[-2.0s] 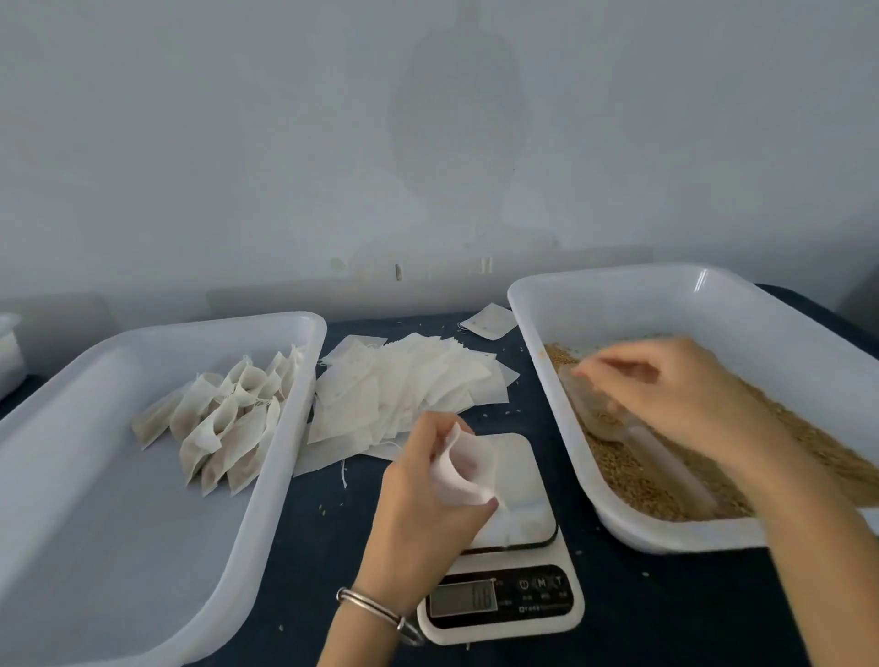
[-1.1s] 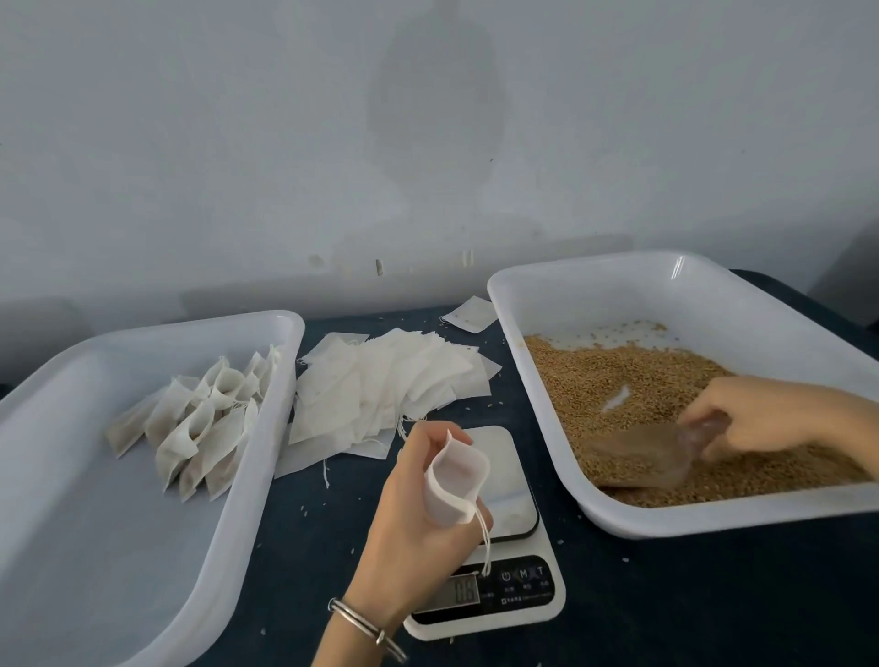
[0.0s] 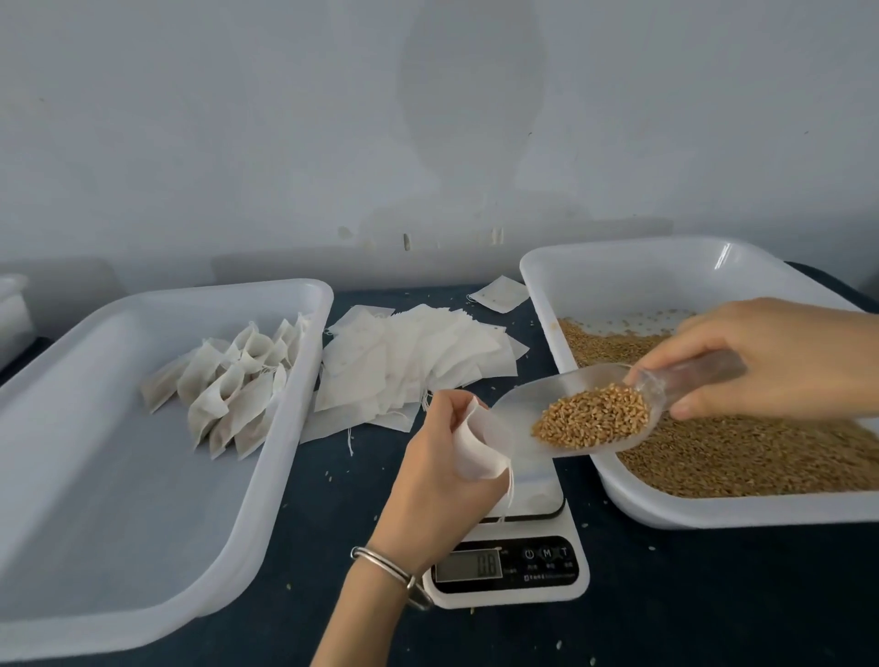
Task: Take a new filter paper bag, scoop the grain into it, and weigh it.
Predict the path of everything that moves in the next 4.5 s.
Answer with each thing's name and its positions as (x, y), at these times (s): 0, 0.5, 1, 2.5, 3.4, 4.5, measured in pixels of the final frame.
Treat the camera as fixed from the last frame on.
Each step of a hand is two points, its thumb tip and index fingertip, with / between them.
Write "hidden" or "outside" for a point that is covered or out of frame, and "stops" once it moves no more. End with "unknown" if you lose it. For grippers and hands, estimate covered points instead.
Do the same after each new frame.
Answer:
clear plastic scoop: (615, 402) (587, 385) (586, 381) (678, 356) (665, 378) (691, 376)
white filter paper bag: (478, 447) (501, 442) (508, 441) (506, 452) (500, 457) (510, 455)
left hand: (500, 465)/(491, 415) (520, 456)/(511, 411) (527, 454)/(520, 415) (526, 431)/(499, 363) (366, 415)/(388, 431) (509, 393)/(486, 429)
right hand: (652, 419)/(604, 374) (626, 392)/(580, 365) (628, 371)/(577, 348) (702, 390)/(703, 351) (688, 412)/(696, 373) (714, 416)/(691, 375)

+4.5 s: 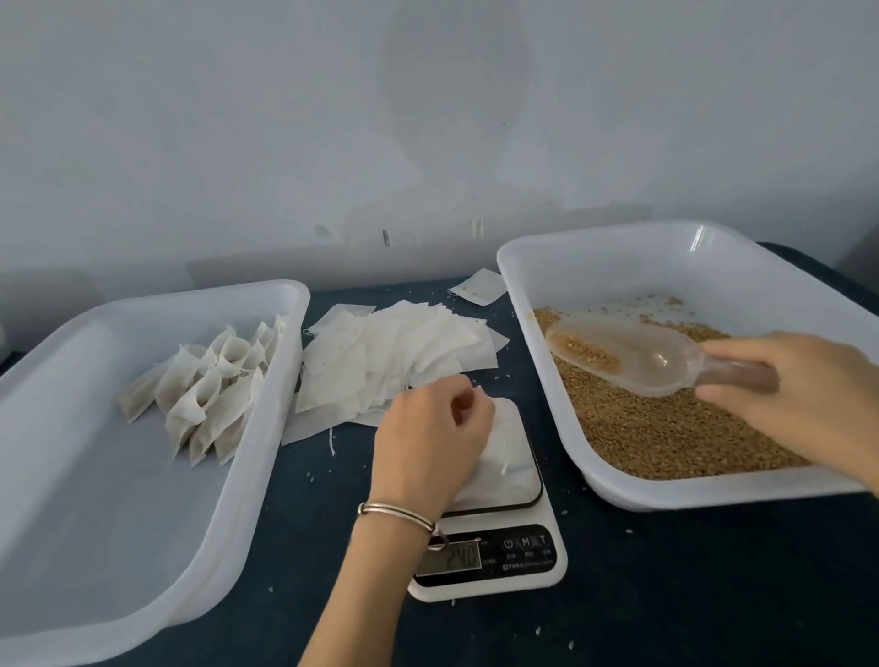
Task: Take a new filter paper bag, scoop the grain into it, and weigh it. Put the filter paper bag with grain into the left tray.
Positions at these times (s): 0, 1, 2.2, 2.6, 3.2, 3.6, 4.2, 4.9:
clear plastic scoop: (659, 360) (570, 372) (575, 370) (575, 370) (622, 344) (616, 358) (610, 383) (610, 383)
white filter paper bag: (483, 447) (453, 448) (461, 447) (463, 446) (476, 453) (493, 445) (441, 425) (176, 402)
left hand: (481, 385)/(460, 423) (444, 399)/(450, 399) (449, 399)/(455, 398) (451, 398)/(458, 399) (392, 405)/(396, 411) (518, 438)/(500, 408) (440, 389)/(452, 391) (189, 396)/(191, 388)
right hand: (681, 399)/(659, 359) (611, 363)/(591, 355) (620, 357)/(603, 354) (616, 366)/(593, 356) (643, 365)/(646, 356) (631, 376)/(645, 339) (603, 331)/(587, 294) (343, 403)/(339, 370)

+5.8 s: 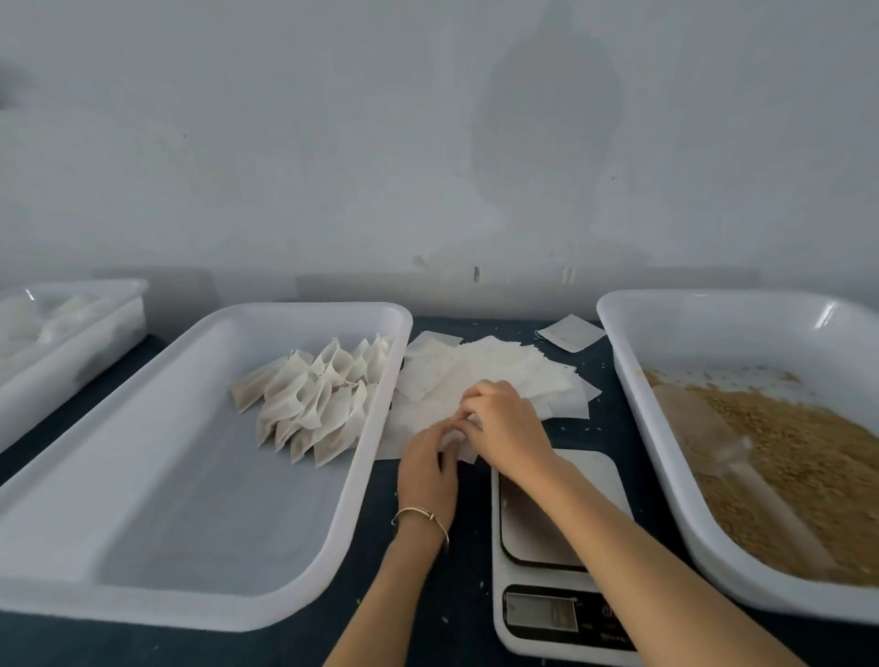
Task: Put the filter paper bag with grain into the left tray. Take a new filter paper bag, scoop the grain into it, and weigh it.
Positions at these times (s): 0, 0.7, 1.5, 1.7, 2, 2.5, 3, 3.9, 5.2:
clear plastic scoop: (725, 454) (725, 454) (725, 454) (725, 454) (725, 454) (725, 454) (725, 454) (725, 454) (861, 420)
white filter paper bag: (455, 432) (540, 515) (540, 507) (566, 549) (567, 530) (565, 518) (563, 542) (563, 535) (532, 507)
left hand: (454, 434)/(460, 423) (534, 476)/(548, 508) (526, 505)/(533, 521) (526, 533)/(514, 540) (508, 510)/(486, 496) (566, 530)/(557, 534) (546, 528)/(546, 549) (630, 615)/(576, 445) (553, 511)/(553, 484)
right hand: (451, 413)/(454, 416) (530, 489)/(543, 501) (607, 499)/(590, 472) (626, 499)/(571, 485) (603, 515)/(577, 523) (562, 548)/(535, 530) (571, 535)/(556, 531) (587, 527)/(555, 544) outside

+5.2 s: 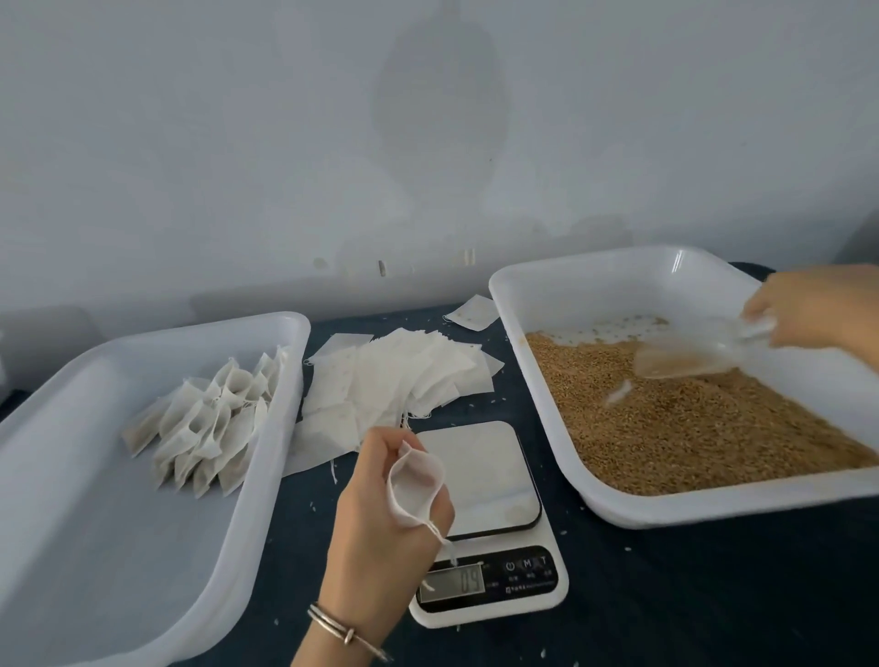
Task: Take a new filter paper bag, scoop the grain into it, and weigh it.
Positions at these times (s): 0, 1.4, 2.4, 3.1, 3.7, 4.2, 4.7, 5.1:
clear plastic scoop: (703, 349) (572, 396) (505, 373) (661, 350) (663, 371) (662, 377) (664, 381) (673, 379)
white filter paper bag: (416, 488) (452, 458) (456, 447) (416, 451) (432, 454) (485, 451) (479, 478) (479, 478)
left hand: (440, 487)/(428, 463) (470, 466)/(457, 430) (471, 449)/(452, 408) (431, 431)/(424, 408) (443, 438)/(441, 406) (519, 460)/(479, 381) (324, 375)/(338, 361) (437, 399)/(481, 389)
right hand: (777, 335)/(753, 326) (647, 408)/(581, 359) (588, 342)/(542, 314) (695, 341)/(686, 323) (714, 390)/(690, 358) (706, 400)/(687, 364) (715, 398)/(693, 363) (726, 397)/(705, 361)

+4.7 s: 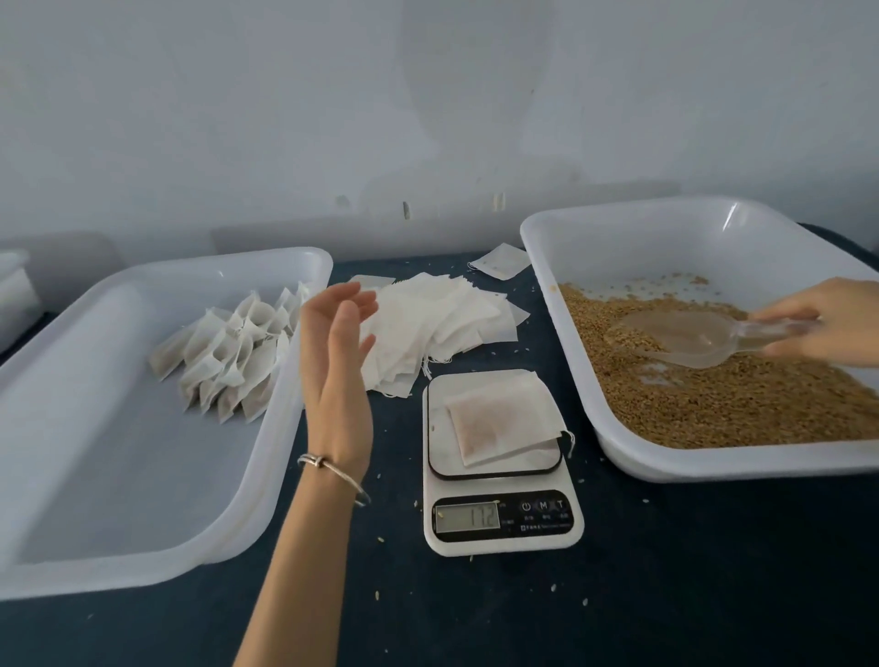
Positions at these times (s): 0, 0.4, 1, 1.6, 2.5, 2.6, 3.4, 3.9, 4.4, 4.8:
clear plastic scoop: (706, 337) (716, 336) (699, 314) (609, 330) (599, 329) (599, 332) (614, 325) (624, 318) hidden hidden
white filter paper bag: (503, 419) (503, 419) (497, 412) (474, 414) (484, 416) (483, 416) (486, 414) (480, 399) (512, 411) (525, 415)
left hand: (352, 302)/(365, 289) (464, 339)/(511, 331) (505, 349)/(483, 383) (461, 368)/(475, 364) (473, 352)/(489, 352) (472, 352)/(488, 350) (476, 351)/(489, 351) (455, 338)/(471, 338) unknown
right hand: (758, 359)/(738, 321) (771, 359)/(751, 320) (768, 330)/(727, 291) (659, 331)/(619, 280) (640, 323)/(594, 294) (641, 324)/(596, 298) (656, 322)/(615, 290) (666, 319)/(663, 287) unknown

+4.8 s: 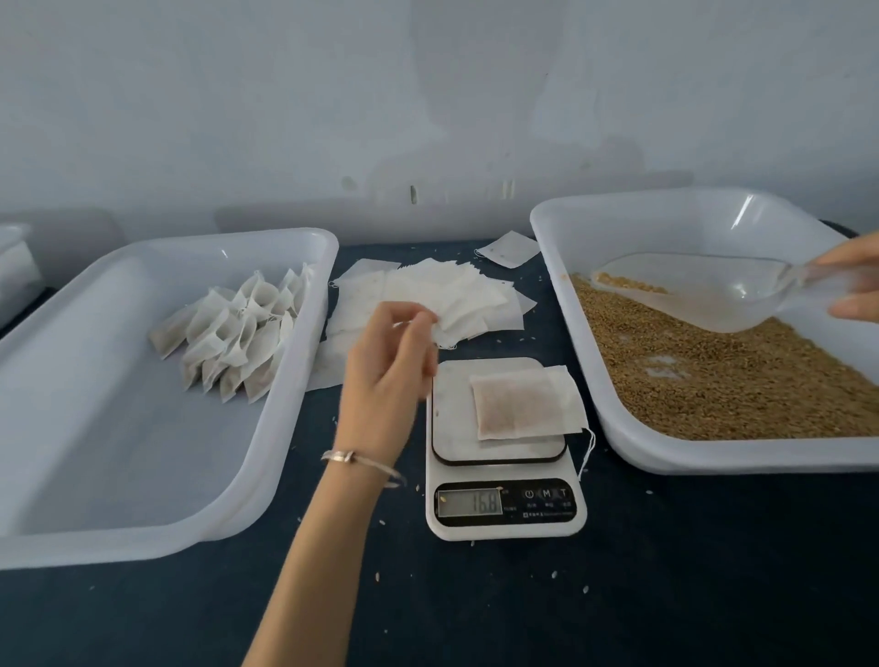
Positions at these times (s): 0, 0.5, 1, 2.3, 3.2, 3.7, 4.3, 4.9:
white filter paper bag: (527, 403) (527, 403) hidden (491, 403) hidden hidden hidden hidden

